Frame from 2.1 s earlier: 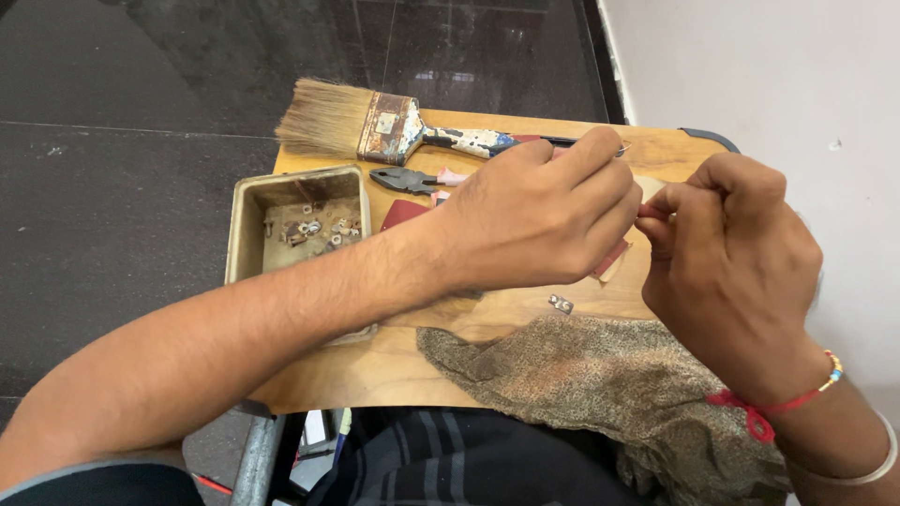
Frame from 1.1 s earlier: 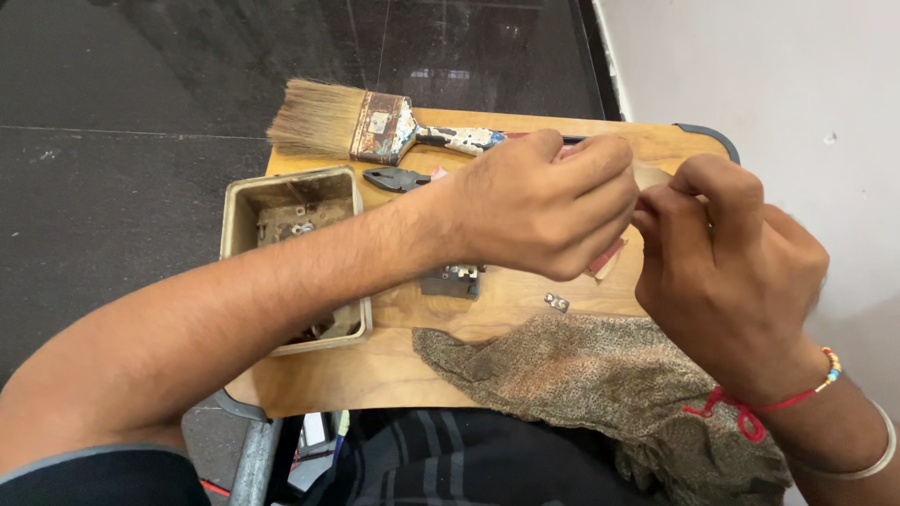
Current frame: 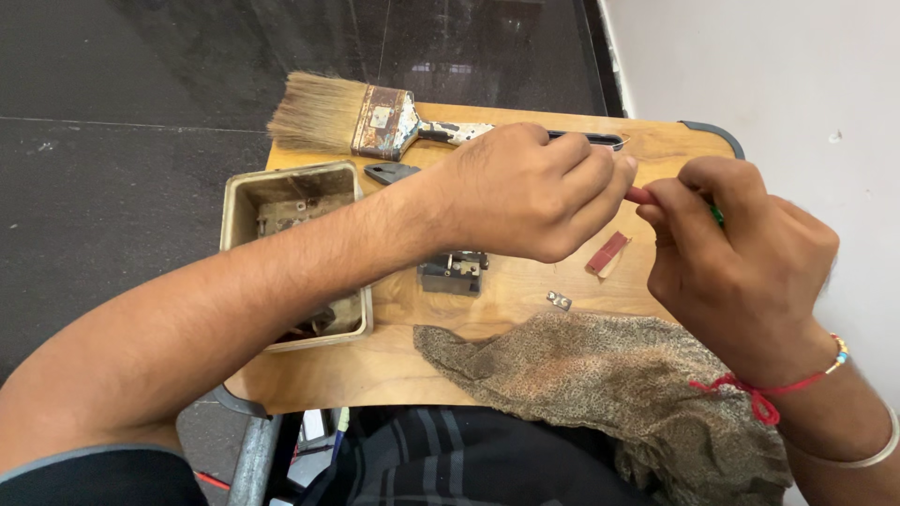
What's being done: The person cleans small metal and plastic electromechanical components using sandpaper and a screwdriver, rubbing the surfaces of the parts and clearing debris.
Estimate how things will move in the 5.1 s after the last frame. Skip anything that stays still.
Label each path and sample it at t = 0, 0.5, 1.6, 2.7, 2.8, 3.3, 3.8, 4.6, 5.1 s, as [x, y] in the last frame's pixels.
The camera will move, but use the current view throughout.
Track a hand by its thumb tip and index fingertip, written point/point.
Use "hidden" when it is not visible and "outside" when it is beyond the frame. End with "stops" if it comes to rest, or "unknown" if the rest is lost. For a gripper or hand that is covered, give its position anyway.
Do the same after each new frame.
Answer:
green-handled screwdriver wrapped in red sandpaper: [644, 197] [629, 205] [631, 284] [643, 279] [638, 279] [608, 290] [587, 287] [592, 250] [589, 273]
small metal contact plate: [558, 301] [558, 301] [558, 301] [558, 301] [552, 299] [571, 280] [564, 278] [569, 262] [570, 259]
left hand: [609, 209]/[619, 152] [567, 189]/[571, 160] [602, 251]/[581, 229] [519, 320]/[530, 300] [525, 317]/[536, 297] [575, 302]/[570, 303] [567, 286]/[576, 282] [563, 269]/[575, 270] [565, 265]/[577, 272]
right hand: [648, 191]/[662, 191] [616, 207]/[651, 204] [654, 251]/[617, 300] [655, 276]/[648, 293] [650, 281]/[642, 295] [616, 303]/[617, 309] [595, 308]/[600, 298] [586, 276]/[593, 268] [590, 283]/[595, 276]

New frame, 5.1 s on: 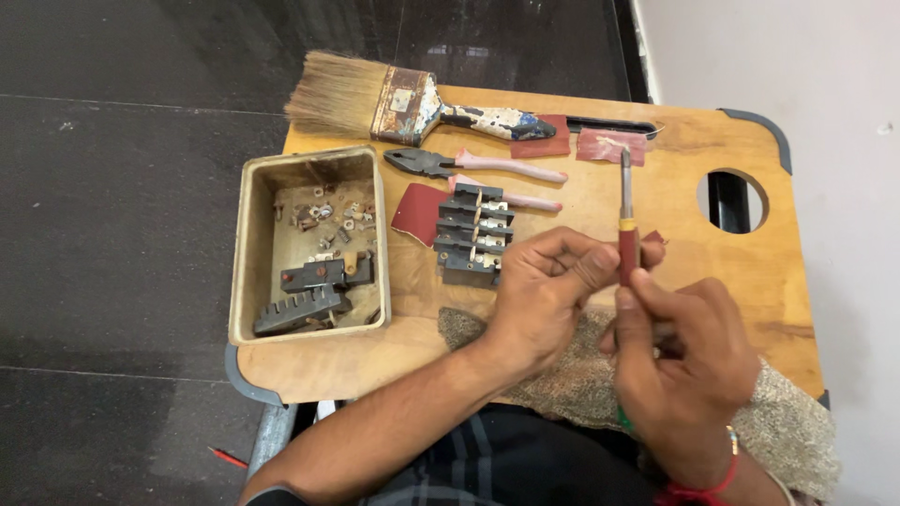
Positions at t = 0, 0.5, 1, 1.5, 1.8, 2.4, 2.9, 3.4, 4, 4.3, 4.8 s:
green-handled screwdriver wrapped in red sandpaper: [629, 267] [635, 232] [623, 261] [639, 228] [635, 240] [623, 244] [620, 271] [634, 244] [633, 250] [628, 255] [621, 262]
left hand: [601, 258]/[614, 265] [604, 245]/[611, 258] [592, 239]/[595, 260] [601, 252]/[600, 262] [600, 256]/[603, 267] [588, 250]/[594, 260] [597, 258]/[601, 268] [599, 262]/[600, 271] [601, 263]/[603, 271] [591, 258]/[595, 269] [589, 243]/[589, 261]
right hand: [629, 278]/[636, 271] [632, 254]/[641, 248] [618, 282]/[631, 271] [629, 255]/[640, 247] [628, 270]/[636, 260] [621, 265]/[628, 258] [625, 283]/[635, 277] [628, 273]/[642, 259] [626, 275]/[637, 263] [625, 274]/[636, 262] [621, 280]/[631, 269]

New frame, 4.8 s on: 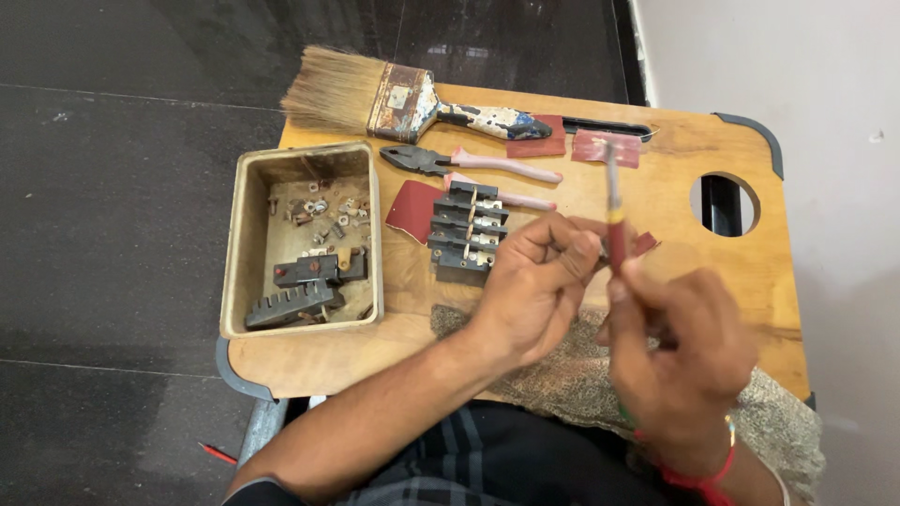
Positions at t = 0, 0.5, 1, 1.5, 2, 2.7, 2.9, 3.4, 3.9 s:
green-handled screwdriver wrapped in red sandpaper: [617, 260] [619, 238] [618, 258] [626, 233] [630, 257] [632, 246] [623, 274] [626, 246] [630, 274]
left hand: [586, 241]/[586, 259] [589, 242]/[599, 251] [594, 241]/[605, 246] [598, 245]/[608, 246] [606, 254]/[619, 248] [608, 264]/[623, 255] [602, 253]/[622, 245] [613, 266]/[623, 266] [611, 260]/[621, 261]
right hand: [617, 278]/[628, 266] [615, 265]/[626, 249] [616, 272]/[630, 257] [621, 262]/[638, 245] [626, 277]/[642, 262] [629, 275]/[640, 263] [622, 285]/[634, 275] [631, 274]/[644, 261] [635, 295]/[644, 274]

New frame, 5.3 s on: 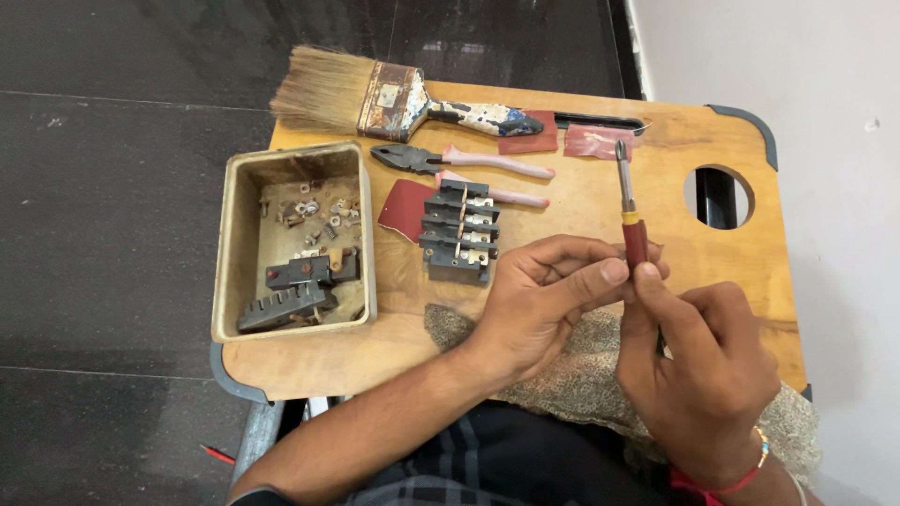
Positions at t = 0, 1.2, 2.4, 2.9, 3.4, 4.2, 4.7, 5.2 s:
green-handled screwdriver wrapped in red sandpaper: [636, 256] [628, 258] [616, 237] [618, 237] [607, 258] [605, 262] [612, 250] [613, 247]
small metal contact plate: hidden [614, 256] [602, 256] [602, 253] hidden hidden [597, 248] [598, 250]
left hand: [606, 271]/[626, 256] [592, 254]/[603, 259] [593, 258]/[599, 260] [583, 257]/[588, 266] [586, 260]/[591, 266] [587, 259]/[592, 261] stops
right hand: [636, 284]/[646, 269] [624, 283]/[640, 268] [613, 262]/[626, 252] [611, 269]/[621, 254] [605, 277]/[614, 265] [608, 273]/[619, 264] [614, 264]/[622, 255] [612, 265]/[620, 254]

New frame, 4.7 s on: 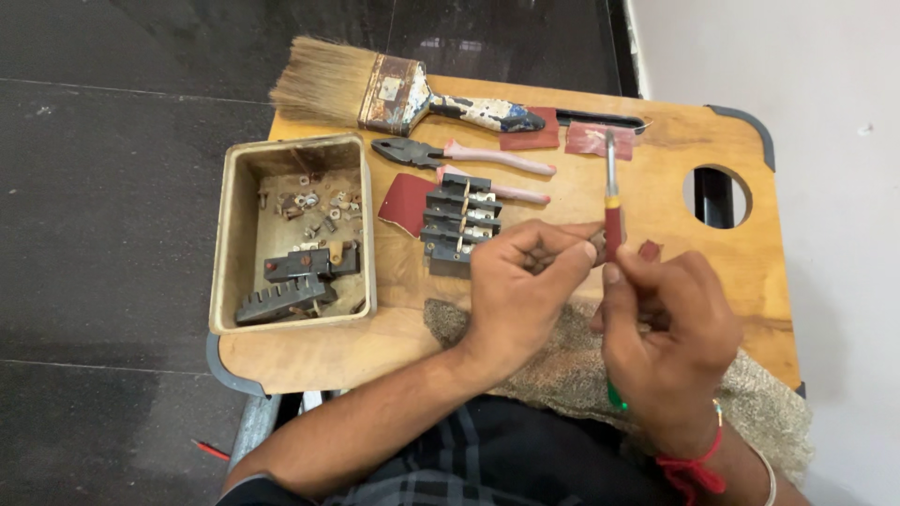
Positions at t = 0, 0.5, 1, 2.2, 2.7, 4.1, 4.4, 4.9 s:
green-handled screwdriver wrapped in red sandpaper: [613, 246] [614, 243] [616, 238] [665, 240] [628, 250] [617, 233] [615, 233] [636, 221]
small metal contact plate: [598, 245] [599, 246] [599, 246] [617, 249] [616, 269] [602, 261] [600, 256] [619, 265]
left hand: [588, 250]/[593, 254] [588, 250]/[593, 250] [587, 250]/[592, 259] [597, 259]/[602, 267] [603, 276]/[607, 282] [593, 261]/[594, 267] [593, 257]/[593, 262] [605, 270]/[607, 273]
right hand: [614, 260]/[623, 252] [613, 261]/[621, 250] [607, 274]/[619, 264] [676, 236]/[665, 230] [624, 266]/[641, 257] [615, 259]/[623, 253] [616, 255]/[631, 255] [646, 236]/[651, 239]

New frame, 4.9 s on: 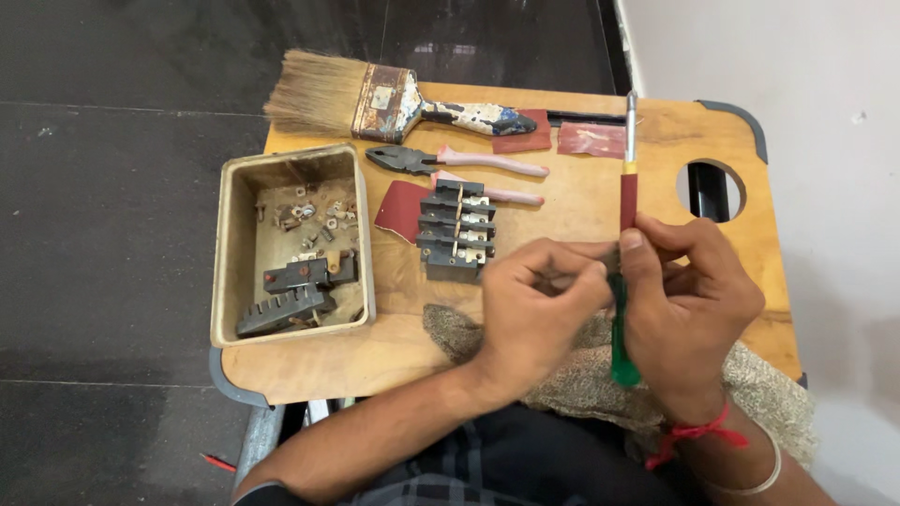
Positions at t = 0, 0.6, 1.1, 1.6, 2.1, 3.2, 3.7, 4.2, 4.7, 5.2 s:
green-handled screwdriver wrapped in red sandpaper: [627, 218] [607, 232] [622, 218] [604, 246] [605, 246] [615, 241] [628, 227] [640, 244] [615, 240] [625, 251]
small metal contact plate: [612, 261] [593, 254] [602, 252] [587, 230] [589, 243] [597, 250] [606, 251] [596, 229] [595, 250] [598, 240]
left hand: [598, 267]/[601, 270] [582, 257]/[585, 262] [585, 260]/[589, 262] [573, 236]/[576, 245] [575, 246]/[579, 255] [582, 254]/[583, 265] [586, 252]/[588, 265] [575, 240]/[580, 248] [577, 253]/[582, 261] [578, 249]/[583, 252]
right hand: [638, 232]/[643, 236] [606, 258]/[615, 251] [620, 242]/[630, 242] [613, 257]/[621, 254] [608, 263]/[618, 259] [619, 261]/[626, 259] [629, 249]/[632, 247] [650, 258]/[653, 261] [622, 260]/[631, 261] [629, 268]/[638, 265]

